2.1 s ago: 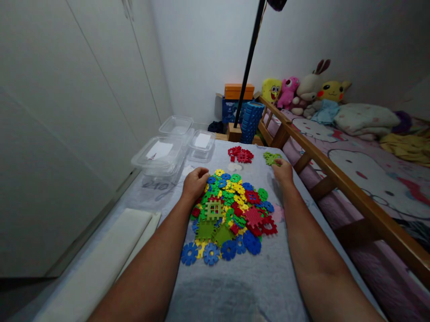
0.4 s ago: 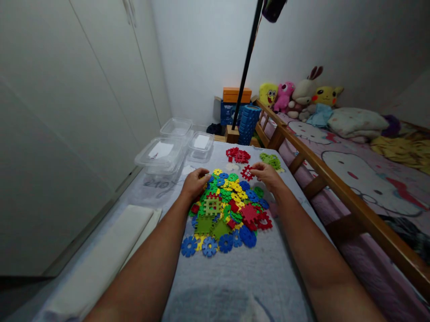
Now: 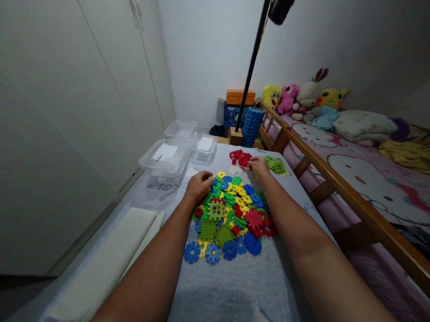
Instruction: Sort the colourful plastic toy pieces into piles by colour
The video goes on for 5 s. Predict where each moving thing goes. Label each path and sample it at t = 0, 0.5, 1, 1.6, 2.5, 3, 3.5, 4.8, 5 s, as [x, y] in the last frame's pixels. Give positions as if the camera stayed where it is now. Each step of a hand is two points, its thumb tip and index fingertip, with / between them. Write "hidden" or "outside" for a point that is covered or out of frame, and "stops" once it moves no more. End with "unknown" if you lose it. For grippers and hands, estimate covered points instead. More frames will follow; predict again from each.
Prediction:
solid red square toy piece: [254, 217] [254, 217] [254, 217] [254, 217] [254, 216] [253, 200] [247, 160] stops
light green window-grid square piece: [216, 210] [216, 210] [216, 210] [216, 210] [216, 210] [216, 210] [218, 213] [224, 192] [225, 189]
solid light green square piece: [208, 230] [208, 230] [208, 230] [208, 230] [208, 230] [208, 230] [212, 233] [223, 203] [222, 203]
solid light green square piece: [224, 235] [224, 235] [224, 235] [224, 235] [224, 235] [224, 235] [224, 237] [236, 217] [230, 220]
left hand: [214, 179]/[214, 177] [214, 179]/[214, 177] [217, 184]/[216, 181] [218, 184]/[217, 182] [213, 181]/[212, 179] [217, 203]/[209, 188] [220, 252]/[220, 204] [233, 204]/[224, 184] [231, 190]/[226, 178]
right hand: [246, 163]/[250, 160] [245, 161]/[248, 157] [259, 188]/[257, 185] [246, 192]/[243, 186] [253, 224]/[248, 208] [252, 193]/[252, 190] [248, 162]/[254, 162] [261, 229]/[258, 202] [256, 234]/[253, 203]

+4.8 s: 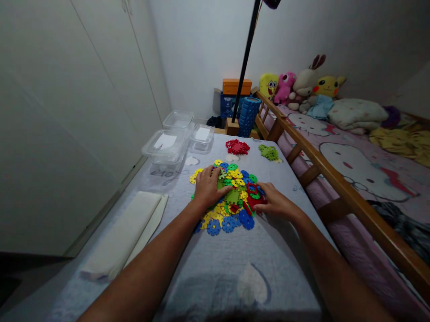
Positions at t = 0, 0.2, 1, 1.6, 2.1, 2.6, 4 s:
light green window-grid square piece: [221, 177] [221, 174] [213, 172] stops
solid light green square piece: [220, 185] [219, 185] [210, 182] stops
red open-frame toy piece: hidden hidden [235, 177] [226, 168] [225, 169] [223, 173] [245, 142]
red open-frame toy piece: [255, 192] [253, 194] [237, 187] [232, 181] stops
red open-frame toy piece: [257, 202] [255, 203] [241, 192] hidden hidden hidden [237, 188]
left hand: [229, 186]/[221, 169] [227, 174]/[223, 164] [206, 165]/[207, 168] [203, 163]/[204, 165] [204, 164]/[205, 165] [205, 165]/[206, 166] [207, 167]/[208, 166]
right hand: [254, 207]/[251, 185] [250, 211]/[248, 186] [235, 181]/[234, 175] [231, 164]/[231, 168] [229, 172]/[231, 168] [226, 177]/[225, 172] [247, 144]/[247, 142]

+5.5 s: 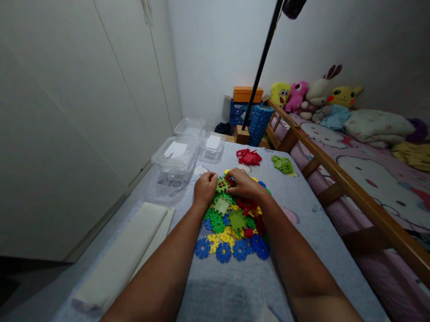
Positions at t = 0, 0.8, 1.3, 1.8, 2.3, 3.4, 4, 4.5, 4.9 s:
light green window-grid square piece: [223, 185] [287, 167] [288, 167] [289, 167] hidden hidden hidden hidden hidden
red open-frame toy piece: [230, 182] [230, 182] [230, 182] [230, 182] [229, 183] [258, 150] [253, 157] [253, 158] hidden
right hand: [228, 191]/[225, 181] [284, 172]/[292, 169] [290, 175]/[289, 170] [267, 168]/[266, 168] [229, 188]/[229, 179] [259, 155]/[257, 154] [257, 158]/[255, 155] [246, 184]/[247, 185] [244, 198]/[240, 195]

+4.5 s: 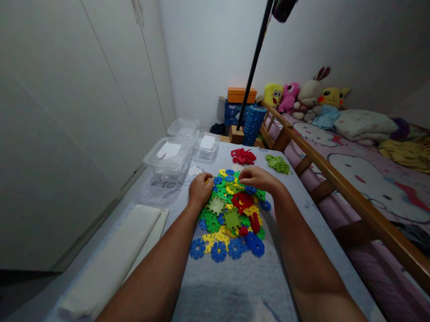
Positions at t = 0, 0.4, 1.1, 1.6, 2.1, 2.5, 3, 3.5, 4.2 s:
red open-frame toy piece: [242, 199] [241, 199] [242, 192] [247, 166] [248, 157] [245, 157] hidden hidden hidden
right hand: [241, 182]/[241, 183] [238, 196]/[235, 194] [241, 190]/[234, 188] [249, 168]/[254, 167] [250, 154]/[252, 154] [249, 159]/[252, 158] [245, 161]/[245, 157] [249, 176]/[248, 175] [245, 199]/[242, 196]

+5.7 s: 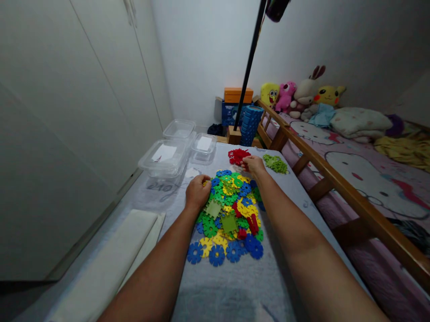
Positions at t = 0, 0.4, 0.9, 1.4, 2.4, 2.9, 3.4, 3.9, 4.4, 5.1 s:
small light green toy piece: hidden hidden hidden [239, 176] [266, 171] [283, 172] [284, 167] [281, 162] stops
right hand: [241, 160]/[244, 160] [237, 158]/[240, 156] [234, 158]/[239, 156] [238, 175]/[238, 174] [264, 172]/[268, 171] [283, 173]/[286, 174] [285, 168]/[286, 168] [284, 162]/[283, 161] [285, 162]/[283, 160] [281, 163]/[280, 159]

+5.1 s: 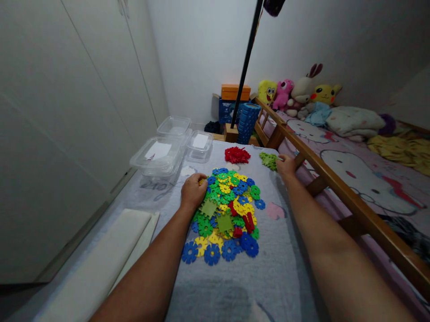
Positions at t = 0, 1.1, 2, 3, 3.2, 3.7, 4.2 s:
solid light green square piece: [209, 208] [210, 207] [264, 165] [268, 160] [270, 161] [270, 161] hidden
right hand: [277, 162]/[276, 157] [216, 206]/[211, 198] [265, 168]/[270, 167] [270, 163]/[267, 160] [269, 166]/[266, 161] [237, 189]/[236, 187] [250, 194]/[245, 190]

